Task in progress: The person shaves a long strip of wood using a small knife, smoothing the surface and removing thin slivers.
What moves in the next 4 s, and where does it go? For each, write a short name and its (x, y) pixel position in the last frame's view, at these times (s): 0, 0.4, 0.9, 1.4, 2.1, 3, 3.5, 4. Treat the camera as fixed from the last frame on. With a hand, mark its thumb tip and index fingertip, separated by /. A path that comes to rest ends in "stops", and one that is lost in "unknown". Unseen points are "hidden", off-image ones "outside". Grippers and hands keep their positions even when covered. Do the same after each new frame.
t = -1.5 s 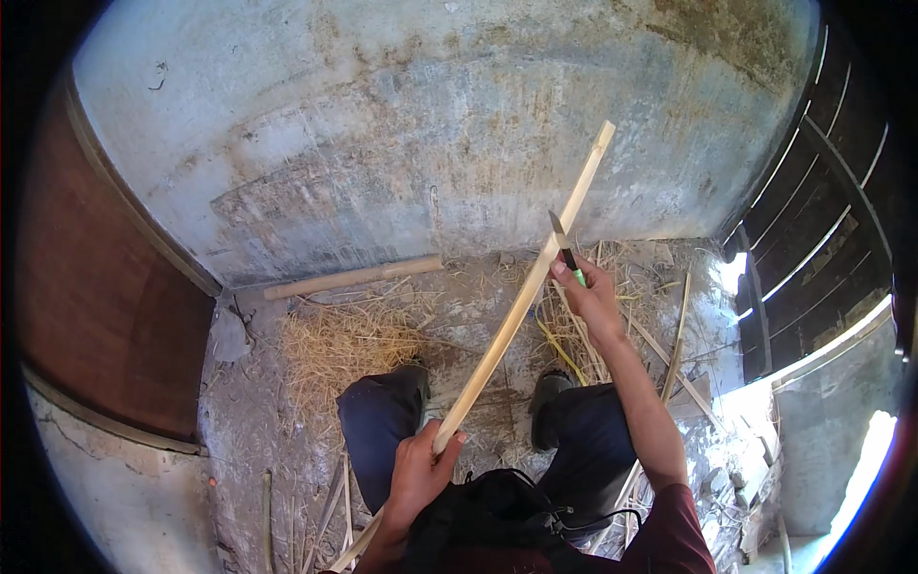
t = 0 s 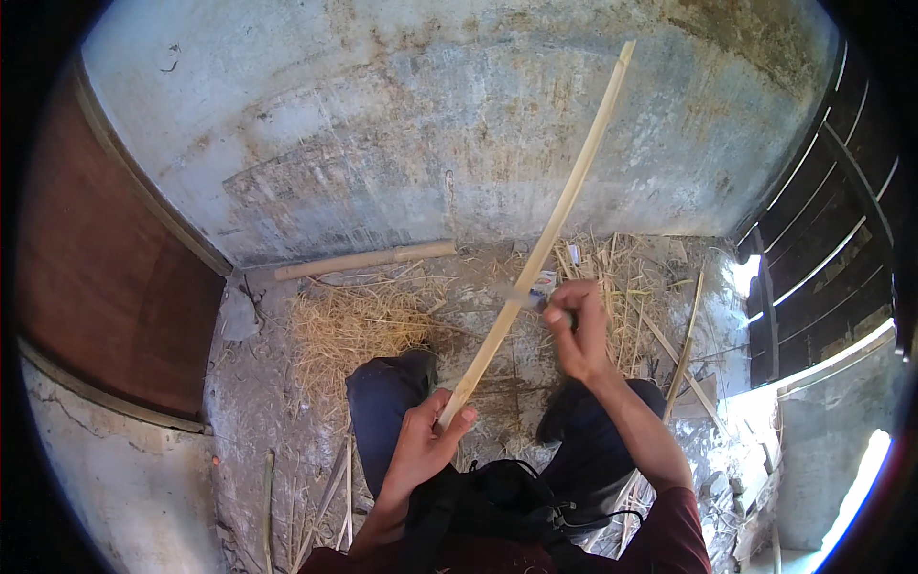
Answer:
long pale bamboo strip: (535, 263) (530, 241) (525, 230) (529, 231) (509, 222) (499, 215) stops
small green-handled knife: (536, 300) (484, 362) (490, 371) (493, 369) (486, 358) (465, 373) stops
left hand: (474, 409)/(461, 417) (471, 391)/(463, 411) (475, 389)/(470, 393) (478, 391)/(473, 389) (462, 382)/(476, 389) (459, 378)/(457, 397) (464, 383)/(464, 385) (462, 378)/(464, 382)
right hand: (544, 309)/(558, 292) (498, 375)/(508, 350) (504, 365)/(491, 342) (507, 365)/(493, 345) (490, 374)/(501, 334) (480, 391)/(486, 375) stops

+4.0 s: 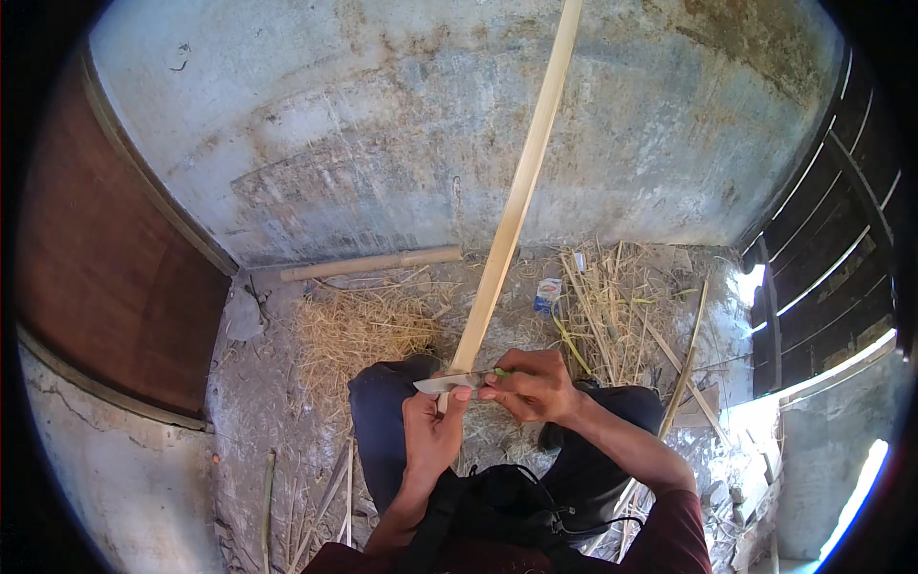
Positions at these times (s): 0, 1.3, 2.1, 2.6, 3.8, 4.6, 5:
long pale bamboo strip: (511, 222) (506, 223) (512, 236) (518, 237) (498, 244) (508, 267) (524, 286)
small green-handled knife: (470, 380) (468, 379) (488, 349) (474, 374) (474, 354) (560, 259) (553, 263)
left hand: (466, 384)/(467, 388) (470, 387)/(469, 400) (473, 393)/(460, 405) (477, 393)/(474, 385) (461, 384)/(472, 385) (456, 413)/(465, 421) (462, 426)/(466, 435)
right hand: (483, 398)/(491, 385) (482, 392)/(490, 382) (498, 360)/(511, 350) (487, 389)/(498, 375) (484, 364)/(501, 359) (562, 273)/(578, 279) (557, 280)/(571, 277)

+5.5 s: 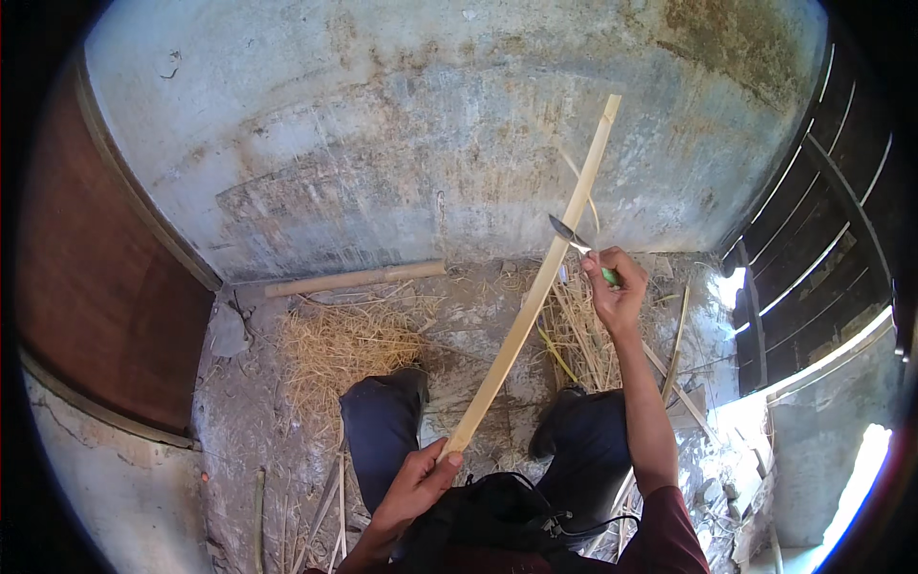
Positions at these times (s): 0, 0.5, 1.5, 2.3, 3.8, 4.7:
long pale bamboo strip: (526, 316) (525, 333) (483, 321) (461, 331) (495, 240) (495, 242)
small green-handled knife: (582, 247) (612, 217) (592, 255) (577, 252) (473, 361) (472, 374)
left hand: (458, 456)/(462, 463) (446, 473)/(447, 488) (425, 430)/(419, 425) (416, 417)/(400, 402) (437, 400)/(449, 413) (454, 410)/(455, 398)
right hand: (589, 256)/(598, 261) (611, 228)/(620, 235) (577, 248)/(588, 234) (570, 259)/(590, 236) (484, 372)/(495, 349) (482, 395)/(498, 370)

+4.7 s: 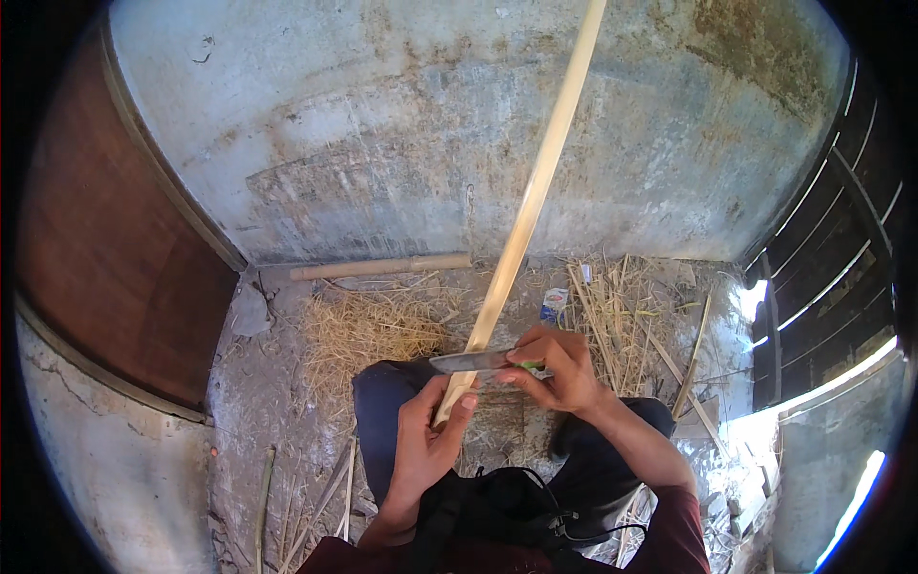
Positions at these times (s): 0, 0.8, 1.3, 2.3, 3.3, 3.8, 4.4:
long pale bamboo strip: (521, 232) (529, 228) (522, 239) (527, 242) (522, 255) (518, 264) (532, 301)
small green-handled knife: (491, 360) (504, 344) (488, 348) (485, 341) (497, 319) (518, 304) (590, 228)
left hand: (470, 395)/(472, 383) (459, 382)/(477, 377) (473, 386)/(472, 375) (462, 379)/(470, 375) (457, 385)/(465, 386) (452, 389)/(458, 392) (452, 421)/(456, 423)
right hand: (498, 381)/(516, 358) (509, 362)/(525, 344) (495, 365)/(510, 354) (493, 352)/(511, 351) (515, 324)/(530, 324) (520, 314)/(536, 313) (588, 242)/(600, 253)

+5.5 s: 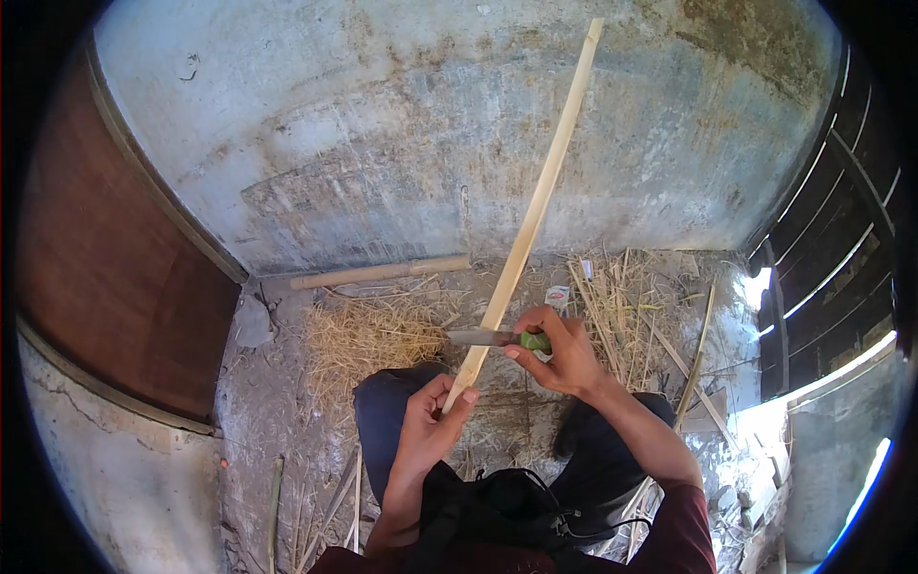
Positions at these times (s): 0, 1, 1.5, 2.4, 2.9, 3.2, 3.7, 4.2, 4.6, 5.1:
long pale bamboo strip: (521, 251) (510, 244) (523, 241) (495, 253) (490, 245) (487, 235) (516, 237) (555, 250) (539, 258) (526, 269)
small green-handled knife: (501, 339) (478, 369) (478, 380) (502, 327) (500, 325) (496, 323) (502, 343) (523, 342) (518, 332) (548, 269)
left hand: (473, 391)/(468, 402) (464, 385)/(473, 402) (475, 395)/(471, 397) (464, 397)/(452, 400) (454, 387)/(452, 398) (454, 384)/(454, 401) (480, 390)/(469, 398) (507, 401)/(487, 405) (502, 403)/(482, 408) (489, 409)/(473, 416)
right hand: (507, 349)/(523, 326) (490, 387)/(503, 372) (488, 393)/(511, 383) (500, 341)/(518, 342) (506, 340)/(520, 331) (511, 346)/(513, 326) (523, 348)/(515, 328) (529, 333)/(527, 321) (527, 325)/(524, 310) (566, 272)/(564, 268)

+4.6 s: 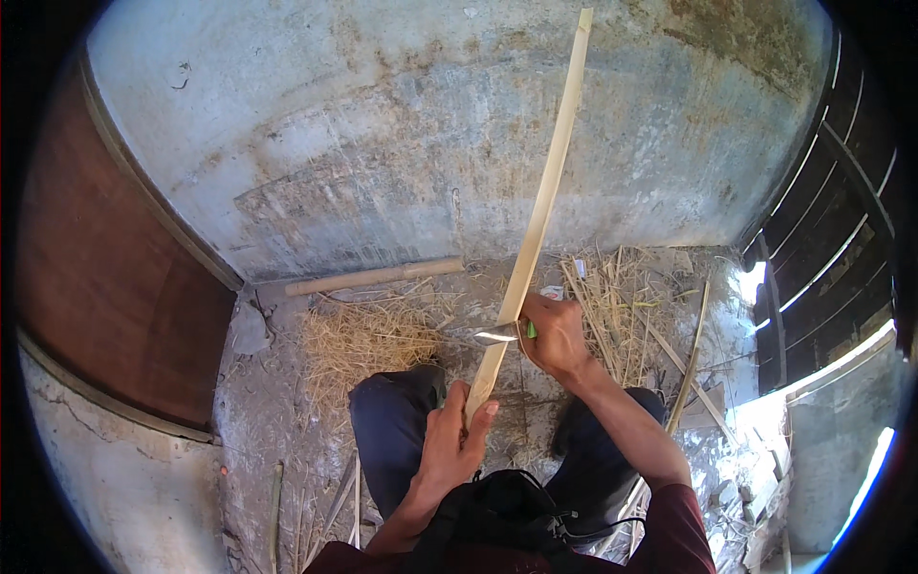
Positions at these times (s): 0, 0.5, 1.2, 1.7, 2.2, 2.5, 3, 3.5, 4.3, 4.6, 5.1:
long pale bamboo strip: (528, 258) (516, 270) (533, 277) (531, 289) (546, 316) (543, 328) (530, 309) (533, 316) (549, 345) (515, 367) (465, 315)
small green-handled knife: (509, 333) (537, 269) (537, 289) (564, 245) (619, 208) (625, 204) (605, 184) (604, 179) (656, 178) (682, 198) (660, 212)
left hand: (494, 404)/(475, 409) (482, 410)/(466, 418) (486, 422)/(468, 423) (478, 431)/(460, 437) (462, 460)/(445, 458) (454, 472)/(439, 464) (450, 467)/(432, 460) (450, 469)/(434, 461) (450, 484)/(435, 477) (430, 486)/(414, 481) (418, 440)/(406, 446)
right hand: (518, 326)/(515, 310) (556, 272)/(554, 268) (545, 276)/(541, 267) (573, 250)/(576, 248) (619, 221)/(617, 216) (627, 220)/(625, 211) (613, 198)/(609, 191) (606, 186)/(605, 181) (651, 187)/(647, 185) (675, 201)/(674, 207) (647, 224)/(635, 223)

